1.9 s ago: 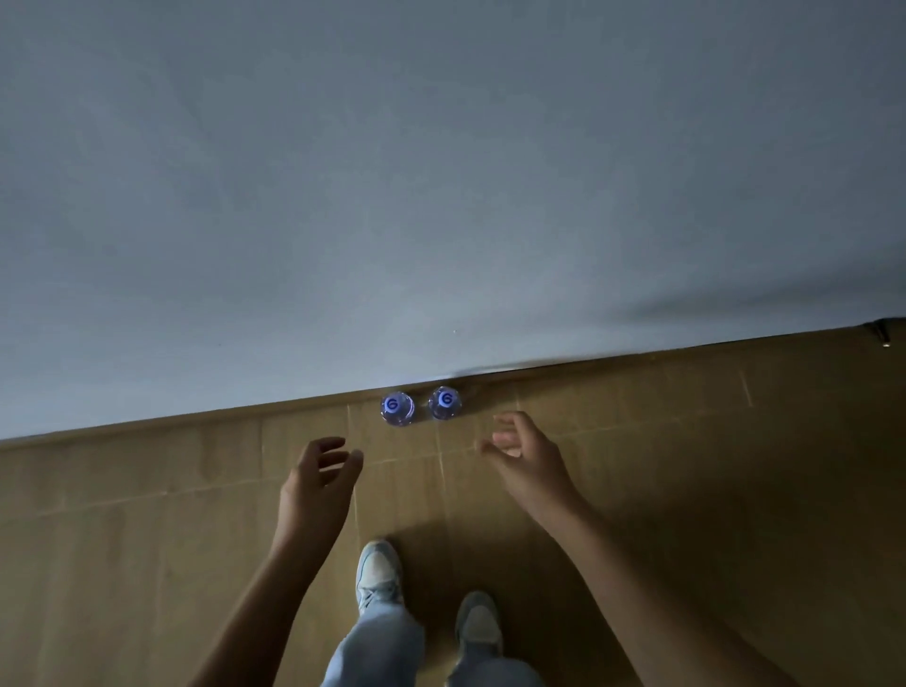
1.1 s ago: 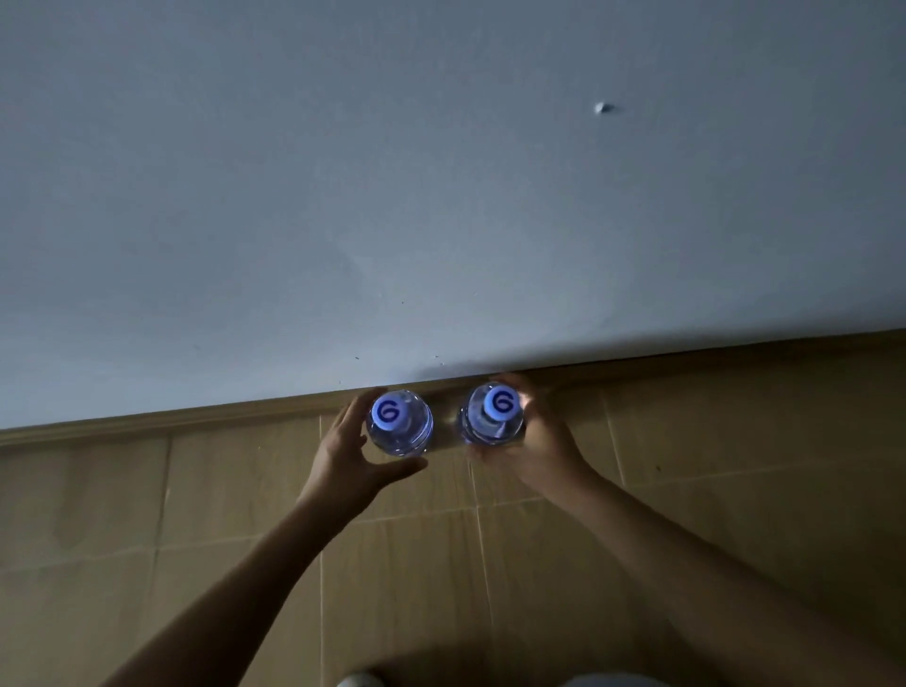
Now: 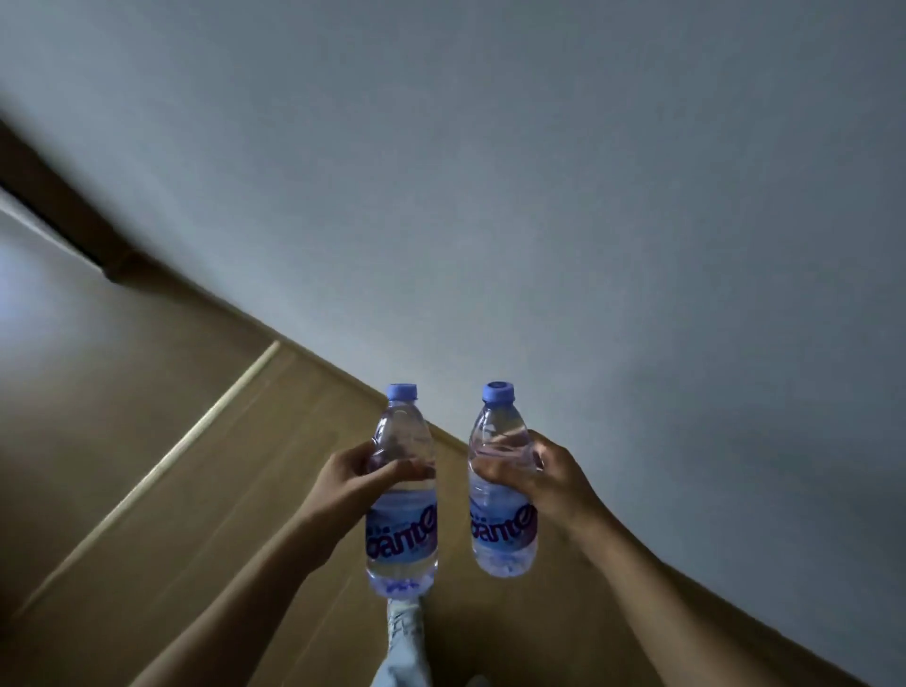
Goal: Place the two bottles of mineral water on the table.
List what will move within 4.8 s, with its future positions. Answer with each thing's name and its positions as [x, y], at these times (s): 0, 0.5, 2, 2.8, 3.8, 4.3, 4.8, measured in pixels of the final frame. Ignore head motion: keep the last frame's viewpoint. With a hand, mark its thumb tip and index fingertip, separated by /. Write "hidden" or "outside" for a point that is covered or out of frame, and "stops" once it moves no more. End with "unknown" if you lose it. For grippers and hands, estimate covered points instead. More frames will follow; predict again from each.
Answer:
water bottle with blue cap: [402, 496] outside outside outside outside outside outside
water bottle with blue cap: [503, 482] [79, 365] outside outside outside outside outside
left hand: [423, 469]/[423, 461] outside outside outside outside outside outside
right hand: [475, 467]/[485, 451] outside/[65, 345] outside outside outside outside outside

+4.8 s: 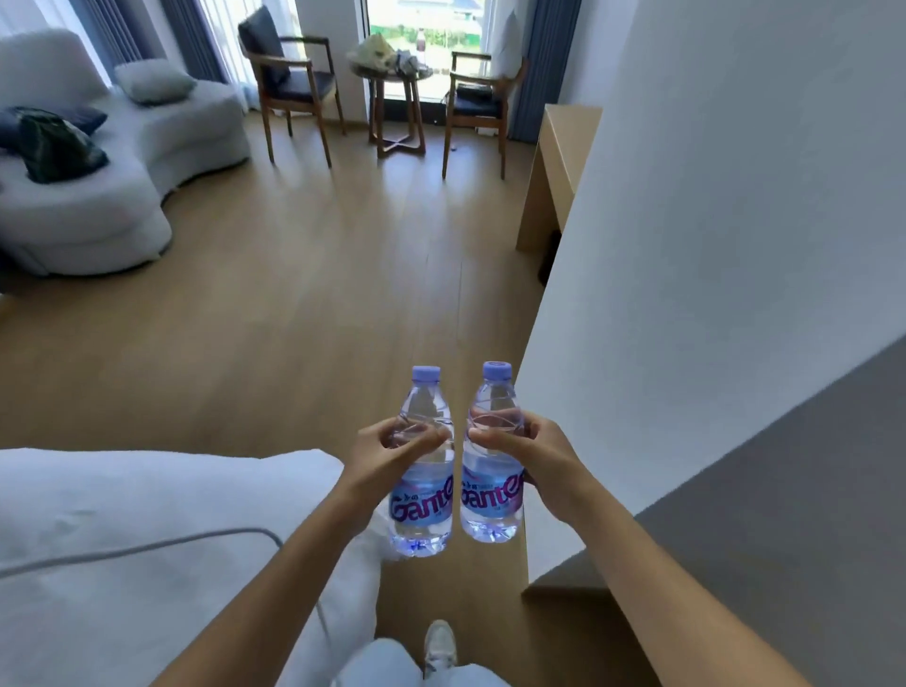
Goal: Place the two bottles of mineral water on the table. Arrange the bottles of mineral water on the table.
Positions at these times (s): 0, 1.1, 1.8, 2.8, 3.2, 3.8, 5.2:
water bottle with blue cap: [422, 465] [491, 118] [558, 97] [599, 109] stops
water bottle with blue cap: [493, 455] [517, 119] [575, 107] [606, 112] stops
water bottle with blue cap: hidden [629, 130] [629, 130] [629, 130] [629, 130] [628, 123] [623, 112]
left hand: [444, 433]/[436, 429] [505, 101]/[500, 111] [565, 90]/[567, 97] [599, 111]/[605, 105] [596, 109]/[609, 102] [636, 88]/[651, 81] [625, 101]/[635, 95]
right hand: [473, 437]/[478, 422] [510, 110]/[514, 117] [573, 97]/[584, 109] [595, 112]/[614, 112] [595, 110]/[612, 111] [618, 131]/[630, 139] [617, 116]/[637, 120]

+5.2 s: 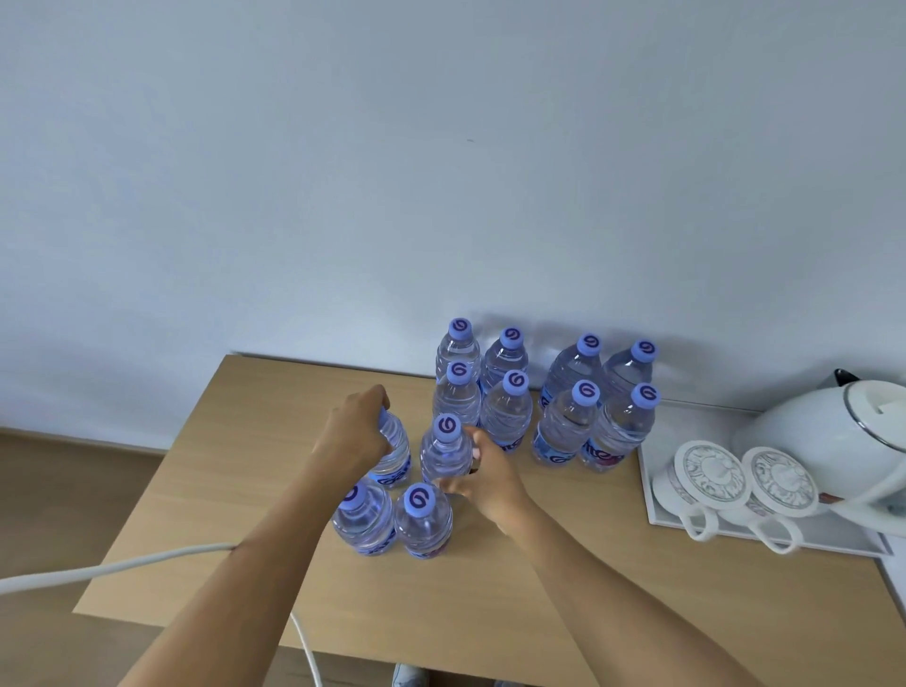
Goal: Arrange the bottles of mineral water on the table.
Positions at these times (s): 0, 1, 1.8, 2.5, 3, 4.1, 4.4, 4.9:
water bottle with blue cap: [620, 428] [625, 429] [675, 463] [673, 454] [653, 432] [663, 435] stops
left hand: [385, 444]/[381, 414] [606, 411]/[571, 359] [670, 538]/[645, 463] [674, 517]/[634, 462] [647, 484]/[607, 439] [602, 476]/[580, 457] [578, 458]/[543, 446] [582, 481]/[552, 435]
right hand: [431, 483]/[450, 434] [611, 423]/[645, 397] [668, 411]/[656, 397] [653, 424]/[658, 395] [631, 431]/[644, 395] [629, 416]/[640, 362] [575, 420]/[584, 370] [557, 437]/[573, 401]

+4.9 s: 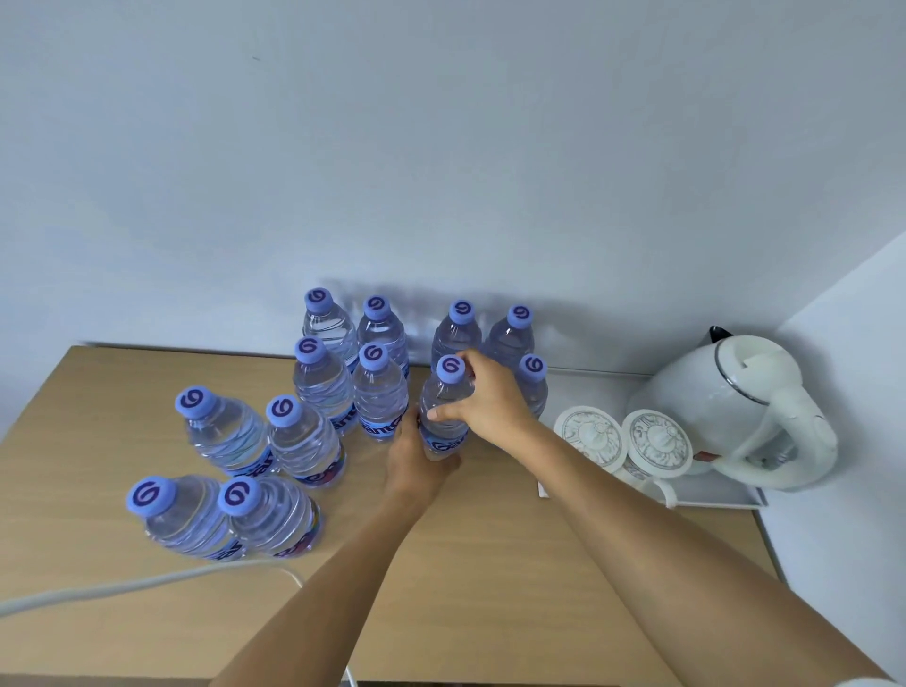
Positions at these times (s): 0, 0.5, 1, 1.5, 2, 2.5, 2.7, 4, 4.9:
water bottle with blue cap: [528, 390] [528, 390] [528, 390] [528, 390] [528, 390] [528, 390] [517, 394] [511, 404] [511, 404]
left hand: [461, 459]/[433, 413] [469, 474]/[449, 429] [459, 482]/[442, 440] [467, 460]/[444, 418] [465, 447]/[454, 410] [472, 442]/[445, 392] [475, 439]/[450, 397] [478, 422]/[464, 340] [401, 450]/[364, 418]
right hand: [424, 414]/[446, 374] [430, 354]/[466, 362] [417, 368]/[442, 358] [422, 419]/[459, 380] [438, 420]/[467, 377] [515, 401]/[545, 342] [508, 422]/[520, 374] [527, 364]/[523, 334] [360, 385]/[371, 322]

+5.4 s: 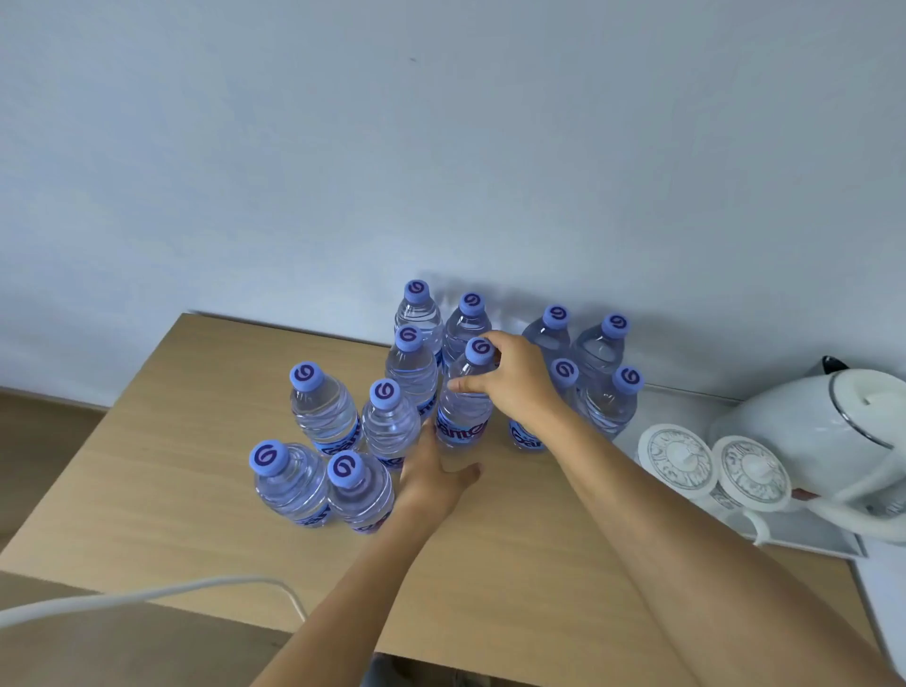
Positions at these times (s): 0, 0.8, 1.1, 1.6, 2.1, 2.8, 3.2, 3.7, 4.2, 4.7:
water bottle with blue cap: [467, 394] [482, 391] [489, 393] [484, 405] stops
water bottle with blue cap: [466, 329] [466, 329] [466, 329] [466, 329] [466, 329] [466, 329] [471, 340] [491, 346] stops
left hand: [483, 463]/[443, 408] [522, 460]/[486, 435] [517, 459]/[490, 433] [509, 465]/[486, 419] [508, 448]/[481, 416] [457, 406]/[450, 359] [460, 327]/[447, 313] [462, 327]/[490, 340] [421, 286]/[432, 280] [356, 309]/[351, 293]
right hand: [443, 383]/[469, 365] [462, 368]/[468, 313] [467, 343]/[481, 319] [453, 399]/[475, 351] [483, 430]/[494, 375] [459, 313]/[473, 277] [465, 321]/[466, 311] [501, 324]/[491, 319] [424, 301]/[428, 272] [401, 279]/[407, 266]

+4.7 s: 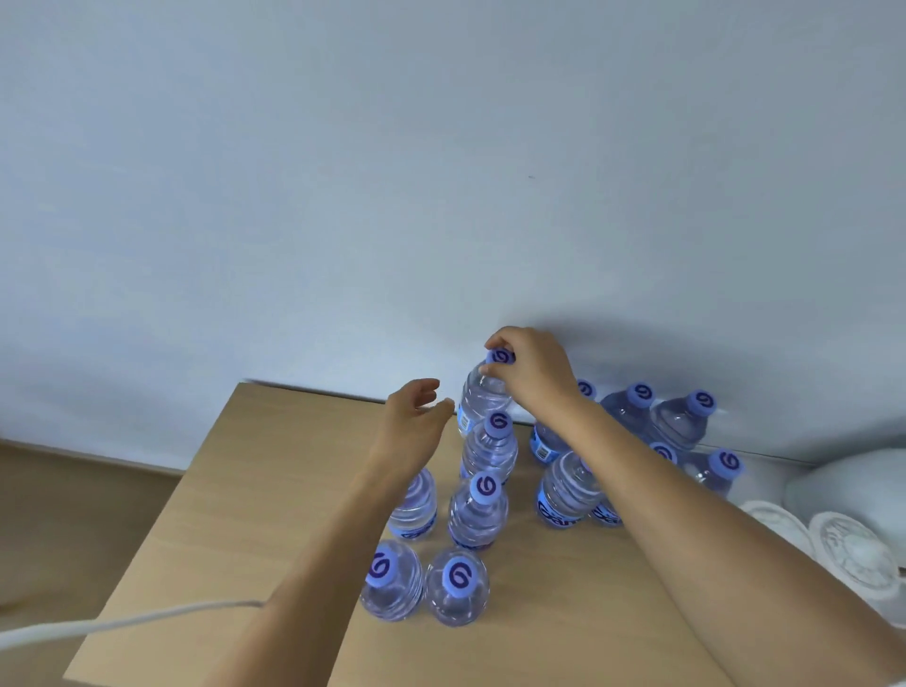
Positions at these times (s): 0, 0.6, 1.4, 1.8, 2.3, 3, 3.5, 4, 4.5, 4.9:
water bottle with blue cap: [484, 395] [523, 355] [821, 565] outside outside [812, 596] [728, 589] [715, 560] [723, 562] [747, 558]
left hand: [449, 398]/[437, 377] [529, 423]/[508, 374] [822, 683]/[776, 575] outside/[838, 618] outside/[890, 608] [802, 677]/[756, 575] [712, 635]/[679, 577] [692, 599]/[670, 551] [685, 597]/[652, 525] [626, 567]/[595, 523]
right hand: [486, 362]/[489, 347] [531, 260]/[560, 241] [856, 439]/[825, 423] [894, 563]/[893, 501] outside/[897, 485] [803, 578]/[787, 514] [710, 613]/[733, 556] [702, 585]/[712, 529] [716, 561]/[737, 486] [610, 548]/[618, 487]

